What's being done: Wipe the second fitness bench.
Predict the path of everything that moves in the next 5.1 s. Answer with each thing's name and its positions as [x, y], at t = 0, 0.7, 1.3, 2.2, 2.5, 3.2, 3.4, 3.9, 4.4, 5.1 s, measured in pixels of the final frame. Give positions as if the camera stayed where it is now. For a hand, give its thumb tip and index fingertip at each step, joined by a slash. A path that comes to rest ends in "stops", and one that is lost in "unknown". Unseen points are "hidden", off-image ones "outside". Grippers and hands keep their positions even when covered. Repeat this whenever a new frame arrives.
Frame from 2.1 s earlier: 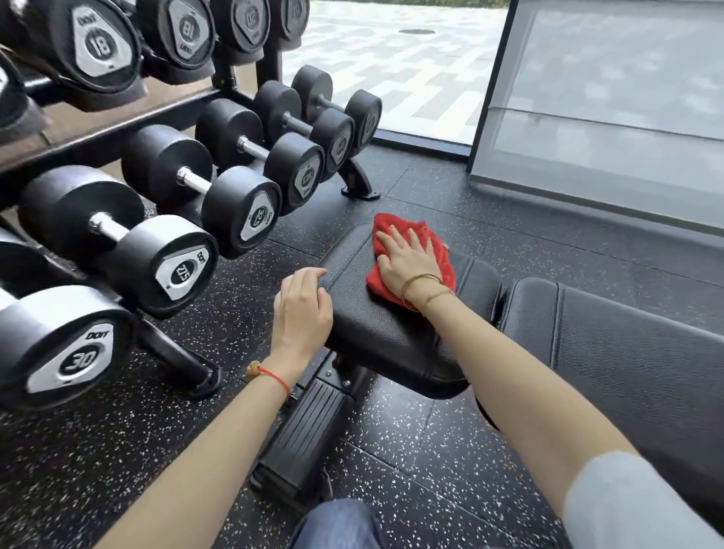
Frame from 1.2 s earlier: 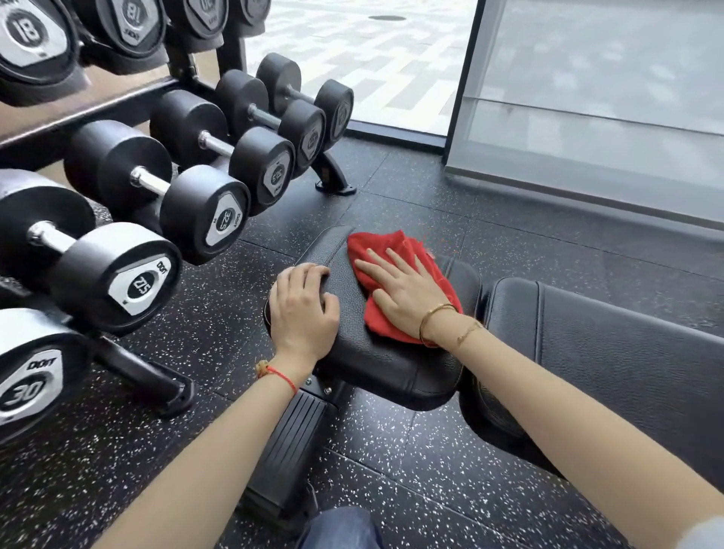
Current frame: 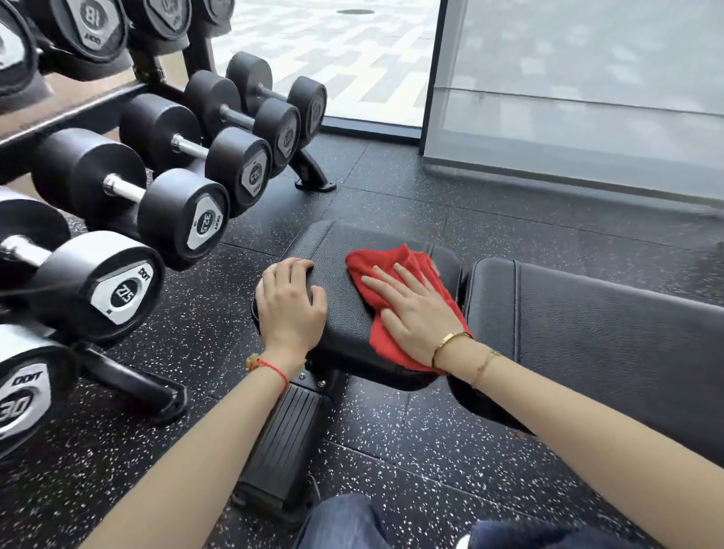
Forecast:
red towel: [407, 306] [524, 327] [572, 318] [598, 379] [600, 377] outside outside outside outside outside
left hand: [314, 289]/[307, 269] [415, 299]/[416, 277] [425, 311]/[423, 286] [428, 314]/[423, 290] [525, 343]/[526, 314] [626, 379]/[617, 354] [628, 381]/[618, 355] [635, 383]/[623, 356] [635, 383]/[623, 356] [662, 381]/[665, 361]
right hand: [384, 308]/[366, 276] [500, 324]/[492, 286] [536, 309]/[540, 275] [559, 362]/[558, 319] [563, 364]/[561, 322] outside outside outside outside outside

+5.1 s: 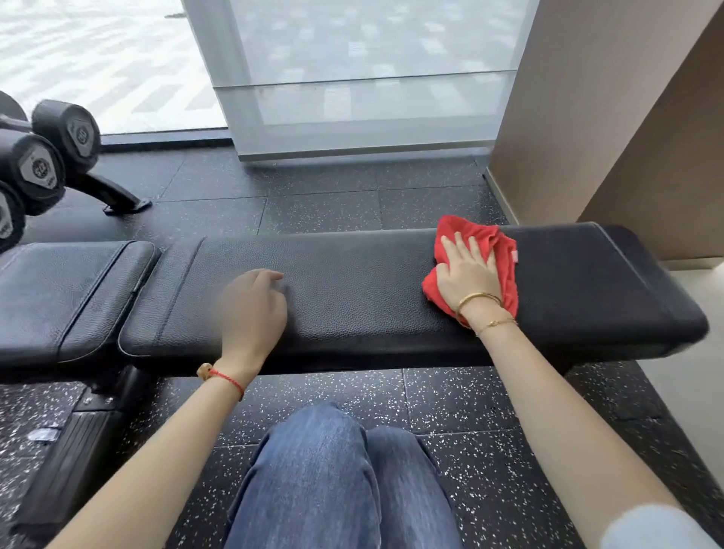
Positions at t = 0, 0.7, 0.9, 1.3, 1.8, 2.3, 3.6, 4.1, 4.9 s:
red towel: [473, 272] [525, 265] [431, 275] [493, 315] [554, 282] [573, 260] [436, 301] [438, 276] [388, 291]
left hand: [272, 296]/[279, 280] [320, 295]/[322, 279] stops
right hand: [442, 262]/[446, 234] [496, 256]/[500, 232] [400, 274]/[393, 245] [468, 313]/[458, 281] [523, 274]/[525, 246] [542, 250]/[548, 229] [408, 299]/[403, 265] [406, 270]/[407, 241] [392, 287]/[415, 275]

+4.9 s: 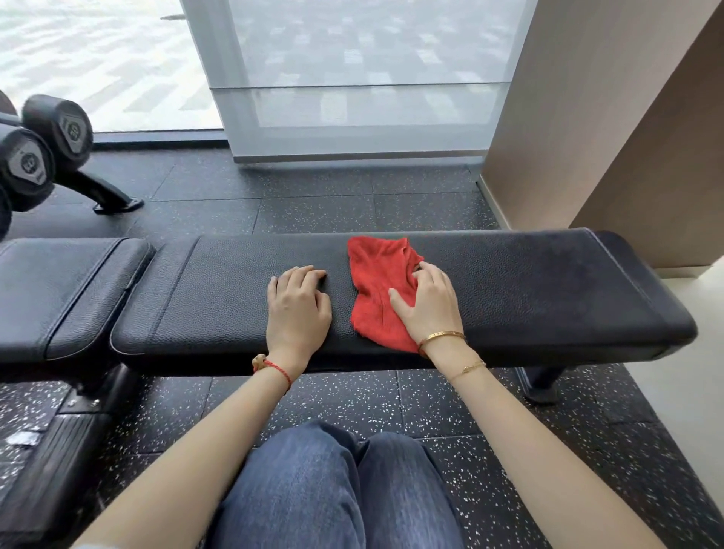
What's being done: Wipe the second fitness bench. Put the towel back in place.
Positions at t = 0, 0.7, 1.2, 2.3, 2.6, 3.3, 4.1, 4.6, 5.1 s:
red towel: [387, 292] [377, 301] [370, 291] hidden hidden hidden hidden hidden hidden
right hand: [392, 288]/[414, 276] [384, 286]/[399, 276] [377, 277]/[391, 264] unknown

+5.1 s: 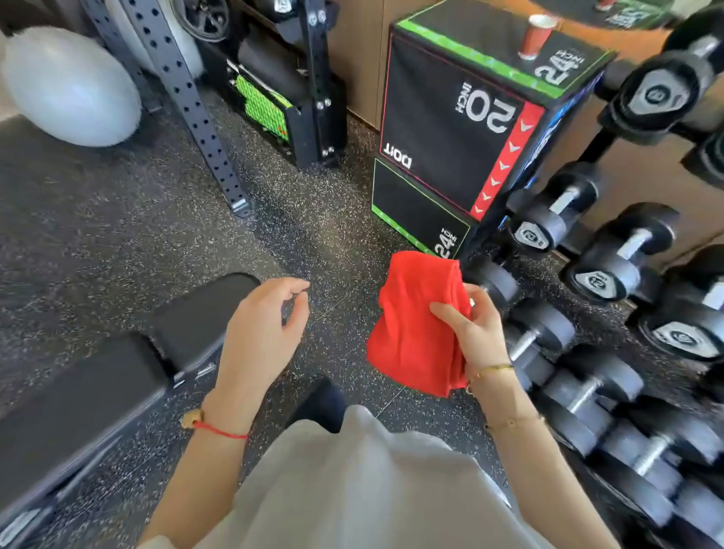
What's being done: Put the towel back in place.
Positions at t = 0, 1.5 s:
red towel: [420, 323] [430, 20]
left hand: [301, 298]/[306, 286] outside
right hand: [429, 305]/[447, 292] [437, 10]/[448, 8]

